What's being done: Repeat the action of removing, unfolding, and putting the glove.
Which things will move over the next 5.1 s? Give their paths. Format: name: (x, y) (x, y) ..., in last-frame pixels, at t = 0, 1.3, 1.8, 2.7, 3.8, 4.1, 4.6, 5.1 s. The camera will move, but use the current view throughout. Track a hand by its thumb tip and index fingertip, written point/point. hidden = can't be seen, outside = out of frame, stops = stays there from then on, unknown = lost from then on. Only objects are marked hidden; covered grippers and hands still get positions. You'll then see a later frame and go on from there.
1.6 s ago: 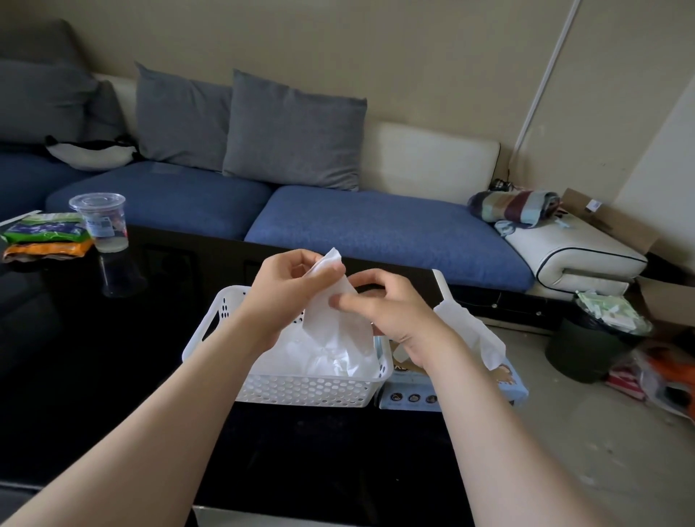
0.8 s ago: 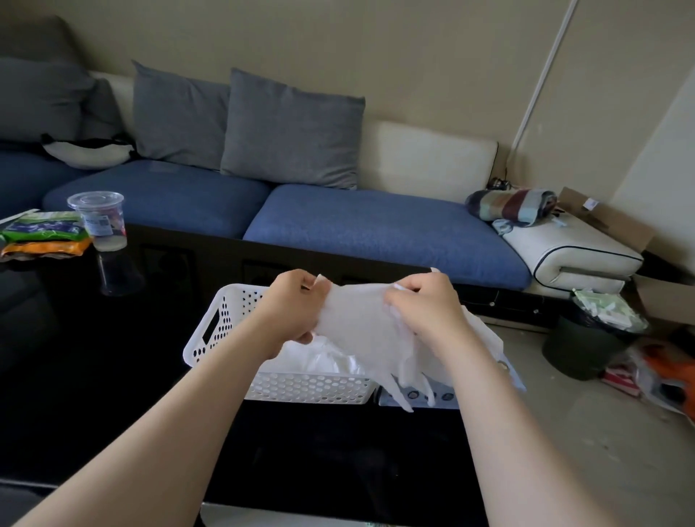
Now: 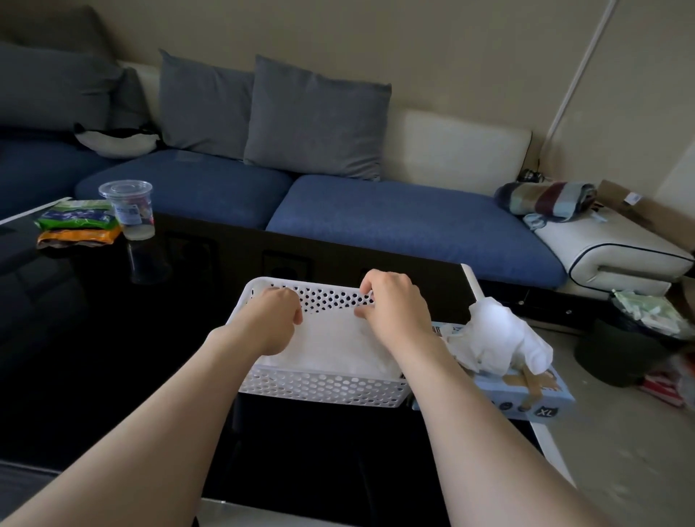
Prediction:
white disposable glove: (335, 340) (349, 345) (349, 345) (349, 345) (349, 345) (349, 345) (349, 345) hidden
white disposable glove: (500, 335) (500, 335) (494, 350) (523, 328) (470, 291) (431, 343) (433, 333) (365, 343)
left hand: (273, 315)/(297, 317) (308, 340)/(303, 317) (423, 337)/(419, 332) (490, 334)/(468, 309) (413, 270)/(408, 282) (404, 262)/(396, 272) (378, 252)/(380, 264) (313, 282)/(311, 279)
right hand: (357, 304)/(365, 289) (387, 306)/(373, 300) (485, 304)/(492, 286) (508, 270)/(510, 300) (474, 254)/(466, 278) (399, 285)/(401, 288) (448, 315)/(460, 299) (409, 312)/(389, 303)

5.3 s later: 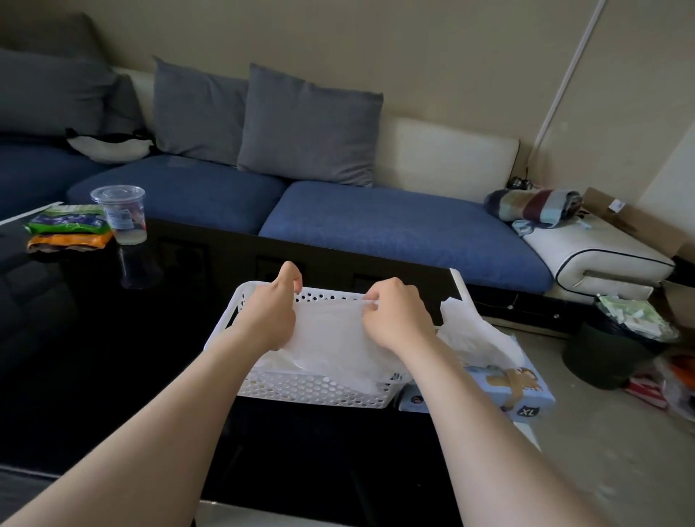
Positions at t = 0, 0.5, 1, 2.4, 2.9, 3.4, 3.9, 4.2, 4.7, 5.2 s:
white disposable glove: (335, 342) (317, 341) (322, 345) (313, 340) stops
white disposable glove: (478, 335) (478, 335) (478, 335) (456, 329) (475, 321) (492, 312) (444, 292) (415, 296) (383, 324) (385, 314)
left hand: (271, 306)/(291, 289) (261, 311)/(284, 314) (286, 341)/(298, 329) (438, 345)/(436, 317) (450, 338)/(442, 322) (440, 353)/(450, 342) (409, 261)/(428, 296) (397, 275)/(408, 290) (377, 283)/(370, 278) (383, 273)/(376, 290)
right hand: (376, 304)/(367, 302) (345, 303)/(354, 296) (369, 348)/(347, 331) (470, 298)/(464, 310) (513, 264)/(513, 295) (561, 263)/(537, 285) (491, 249)/(475, 249) (444, 273)/(427, 269) (378, 272)/(381, 282) (415, 281)/(425, 299)

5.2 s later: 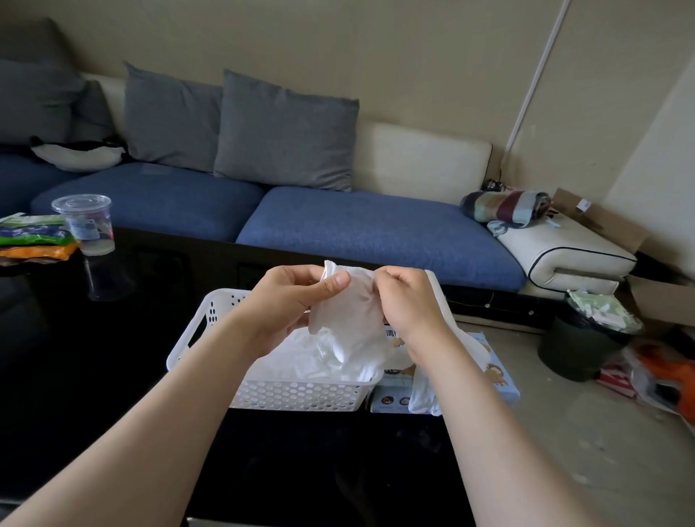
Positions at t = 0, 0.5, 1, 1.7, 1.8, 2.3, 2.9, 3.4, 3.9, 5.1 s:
white disposable glove: (350, 317) (345, 317) (320, 318) (315, 340) (304, 341) (269, 339) (280, 347) (295, 357) stops
white disposable glove: (467, 350) (467, 350) (467, 350) (467, 350) (467, 350) (467, 350) (467, 350) (467, 350) (427, 359) (428, 294)
left hand: (346, 277)/(343, 293) (339, 260)/(340, 278) (324, 246)/(331, 268) (281, 291)/(283, 307) (270, 293)/(273, 305) (229, 323)/(247, 321) (292, 351)/(295, 329) (328, 323)/(340, 318) (414, 366)/(404, 337) (417, 276)/(421, 280)
right hand: (381, 283)/(390, 301) (348, 280)/(358, 304) (331, 297)/(335, 311) (371, 305)/(376, 320) (356, 299)/(352, 316) (309, 307)/(328, 306) (322, 357)/(309, 343) (400, 302)/(388, 292) (431, 323)/(434, 320) (445, 268)/(439, 270)

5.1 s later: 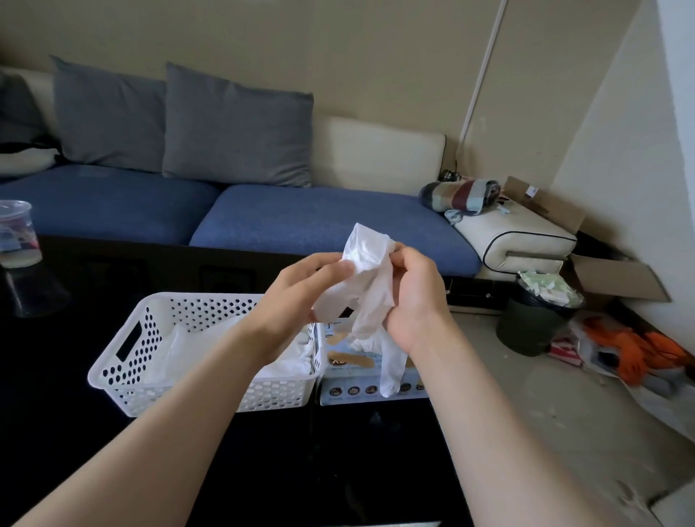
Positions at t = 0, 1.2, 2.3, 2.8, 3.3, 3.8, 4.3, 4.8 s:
white disposable glove: (365, 283) (289, 318) (305, 334) (247, 341) (229, 349) (242, 347) (203, 348) (203, 348)
white disposable glove: hidden hidden hidden (393, 330) (393, 330) (393, 330) (393, 330) (371, 331)
left hand: (349, 265)/(356, 269) (283, 276)/(290, 291) (261, 275)/(266, 273) (181, 317)/(207, 303) (170, 331)/(191, 330) (205, 348)/(224, 344) (246, 345)/(241, 335) (314, 323)/(314, 321)
right hand: (379, 256)/(372, 258) (314, 287)/(316, 300) (329, 292)/(322, 309) (288, 298)/(289, 298) (260, 308)/(278, 306) (276, 341)/(272, 324) (293, 302)/(275, 297) (375, 309)/(375, 285)

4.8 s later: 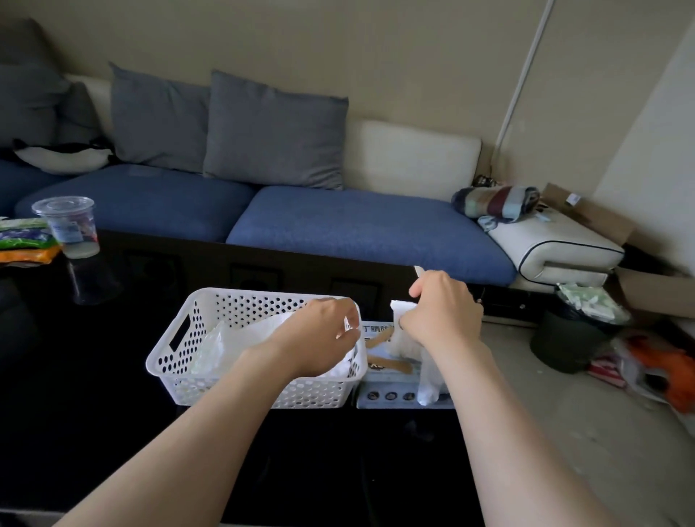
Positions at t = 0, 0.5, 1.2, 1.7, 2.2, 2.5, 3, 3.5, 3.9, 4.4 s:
white disposable glove: (410, 337) (411, 339) (422, 303) (396, 279) (337, 310) (319, 316) (334, 312) (344, 304) (331, 336) (288, 342)
left hand: (357, 326)/(355, 324) (384, 325)/(383, 304) (414, 327)/(409, 312) (375, 262)/(390, 287) (335, 255)/(339, 269) (341, 257)/(333, 267) (332, 252)/(332, 261) (304, 238)/(309, 254) (281, 295)/(287, 313) (234, 309)/(230, 300)
right hand: (417, 315)/(417, 291) (435, 309)/(432, 323) (453, 249)/(459, 286) (431, 248)/(414, 248) (357, 250)/(359, 269) (320, 293)/(329, 279) (344, 269)/(324, 286) (376, 299)/(396, 289) (375, 297)/(365, 312) (342, 296)/(329, 293)

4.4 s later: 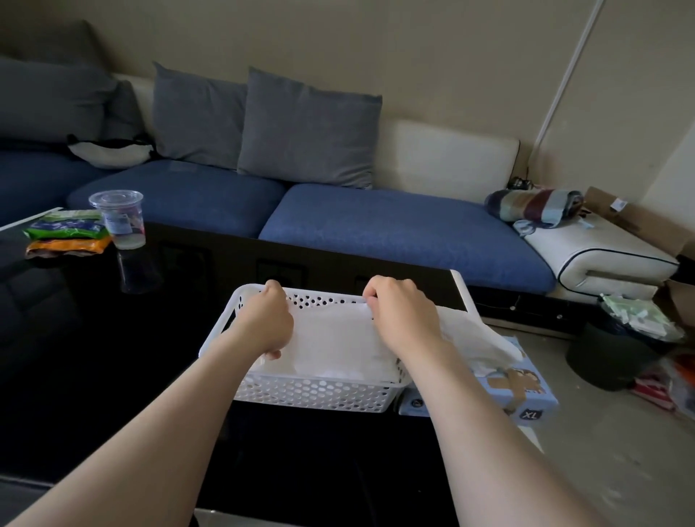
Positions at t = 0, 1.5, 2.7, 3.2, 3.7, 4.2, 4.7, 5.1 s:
white disposable glove: (330, 342) (322, 352) (314, 347) stops
white disposable glove: (478, 339) (478, 339) (480, 339) (490, 337) (496, 336) (498, 332) (546, 303) (518, 314)
left hand: (278, 307)/(273, 297) (290, 370)/(308, 331) (445, 332)/(437, 298) (452, 329)/(449, 317) (455, 322)/(449, 310) (457, 327)/(452, 303) (453, 348)/(469, 343) (440, 313)/(462, 297)
right hand: (385, 299)/(371, 296) (353, 373)/(339, 341) (455, 322)/(457, 321) (477, 295)/(472, 315) (467, 293)/(468, 313) (476, 281)/(490, 320) (579, 262)/(552, 284) (556, 260)/(526, 271)

